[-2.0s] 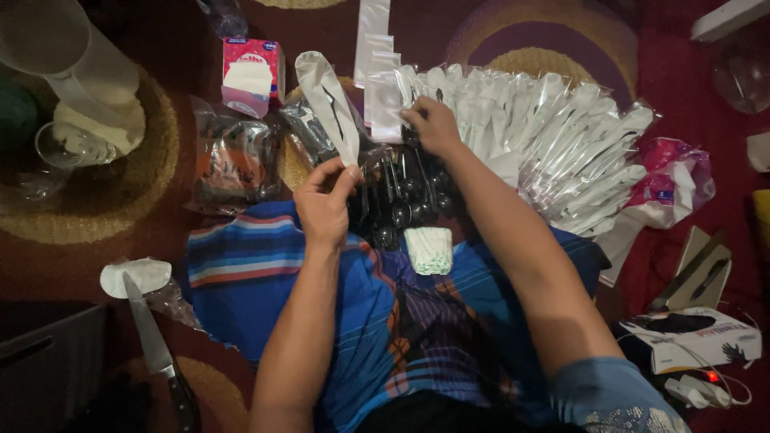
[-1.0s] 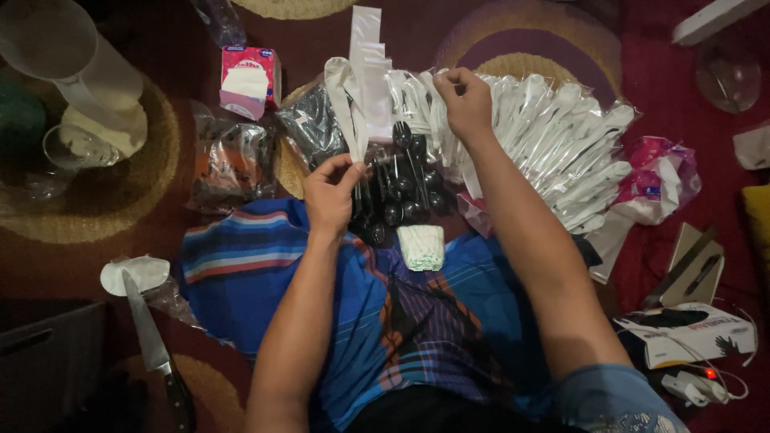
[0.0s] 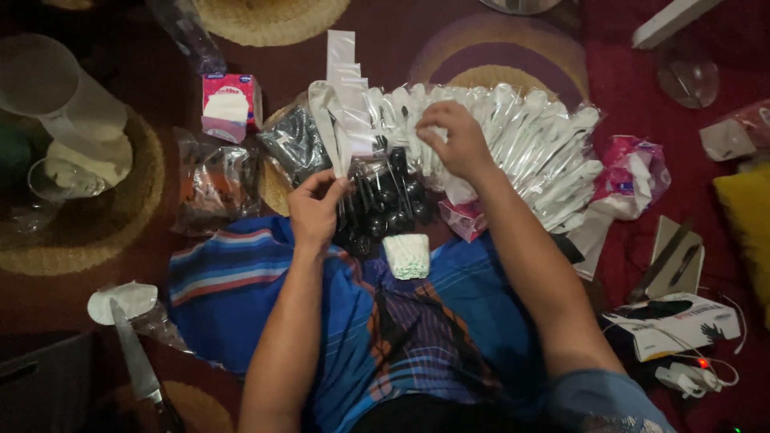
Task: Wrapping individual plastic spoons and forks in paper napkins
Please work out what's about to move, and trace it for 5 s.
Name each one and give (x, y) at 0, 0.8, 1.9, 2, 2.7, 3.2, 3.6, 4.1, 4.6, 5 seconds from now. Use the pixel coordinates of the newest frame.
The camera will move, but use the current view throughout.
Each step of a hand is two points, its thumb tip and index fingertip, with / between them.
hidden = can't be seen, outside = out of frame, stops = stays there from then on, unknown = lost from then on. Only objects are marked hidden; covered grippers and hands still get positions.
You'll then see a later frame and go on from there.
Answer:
black plastic cutlery wrapped in a white napkin: (330, 126) (396, 183) (445, 207) (446, 211) (444, 215) (457, 231) (455, 231) (454, 226) (451, 223) (445, 212)
clear plastic sleeve: (395, 150) (407, 250) (420, 261) (420, 263) hidden hidden hidden hidden hidden hidden
left hand: (350, 180)/(342, 173) (393, 223)/(389, 216) (424, 251)/(423, 240) (423, 252)/(421, 241) (418, 252)/(417, 240) (424, 265)/(422, 255) (424, 263)/(419, 252) (423, 262)/(421, 251) (426, 257)/(426, 247) (423, 247)/(417, 226)
right hand: (418, 132)/(420, 126) (409, 247)/(406, 245) (420, 256)/(421, 259) (420, 257)/(424, 265) (497, 201)/(498, 204) (504, 201)/(504, 201) (501, 206)/(500, 207) (486, 210)/(486, 205) (456, 222)/(459, 223) (434, 236)/(435, 229)

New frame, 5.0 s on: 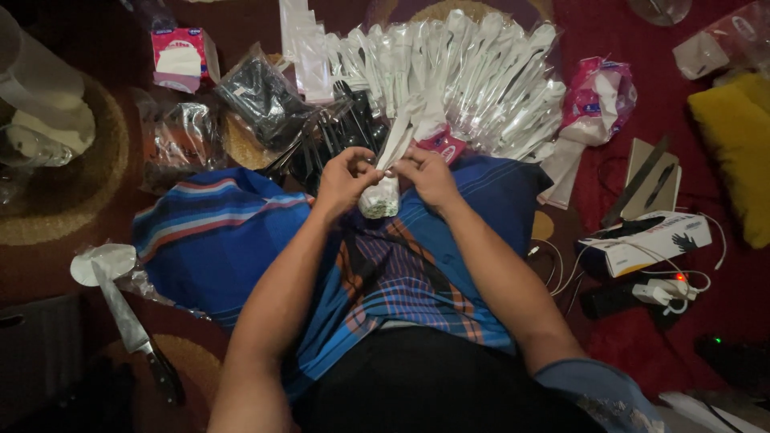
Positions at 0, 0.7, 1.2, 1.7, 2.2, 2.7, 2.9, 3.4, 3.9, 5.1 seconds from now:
black plastic cutlery wrapped in a white napkin: (398, 137) (405, 137) (405, 136) (408, 135) (409, 133) (405, 133) (407, 133) (391, 140) (338, 136) (252, 122)
clear plastic sleeve: hidden hidden hidden (404, 141) (405, 140) (402, 140) (404, 140) (390, 147) (344, 144) (263, 127)
left hand: (382, 176)/(375, 157) (383, 174)/(378, 167) (388, 172)/(380, 165) (389, 172)/(374, 173) (387, 176)/(386, 165) (388, 174)/(385, 167) (387, 174)/(385, 165) (374, 152)/(372, 143) (353, 140)/(346, 133) (263, 122)/(246, 115)
right hand: (389, 161)/(390, 155) (403, 153)/(410, 158) (391, 160)/(390, 152) (387, 162)/(387, 155) (397, 157)/(402, 140) (395, 158)/(399, 140) (394, 160)/(397, 143) (382, 178)/(384, 168) (388, 175)/(382, 160) (387, 208)/(384, 205)

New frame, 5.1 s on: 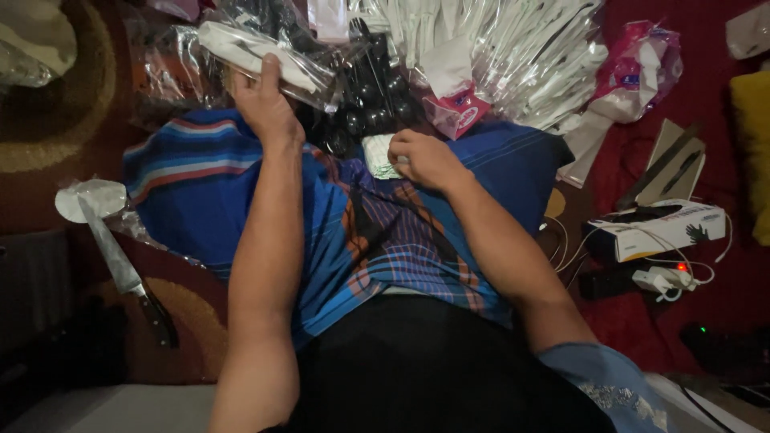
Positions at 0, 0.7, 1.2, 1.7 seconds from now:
left hand: (270, 58)/(251, 47) (285, 61)/(274, 59) (291, 61)/(270, 53) (288, 64)/(275, 58)
right hand: (398, 169)/(395, 166) (397, 148)/(397, 145) (398, 146)/(399, 143) (398, 155)/(398, 153)

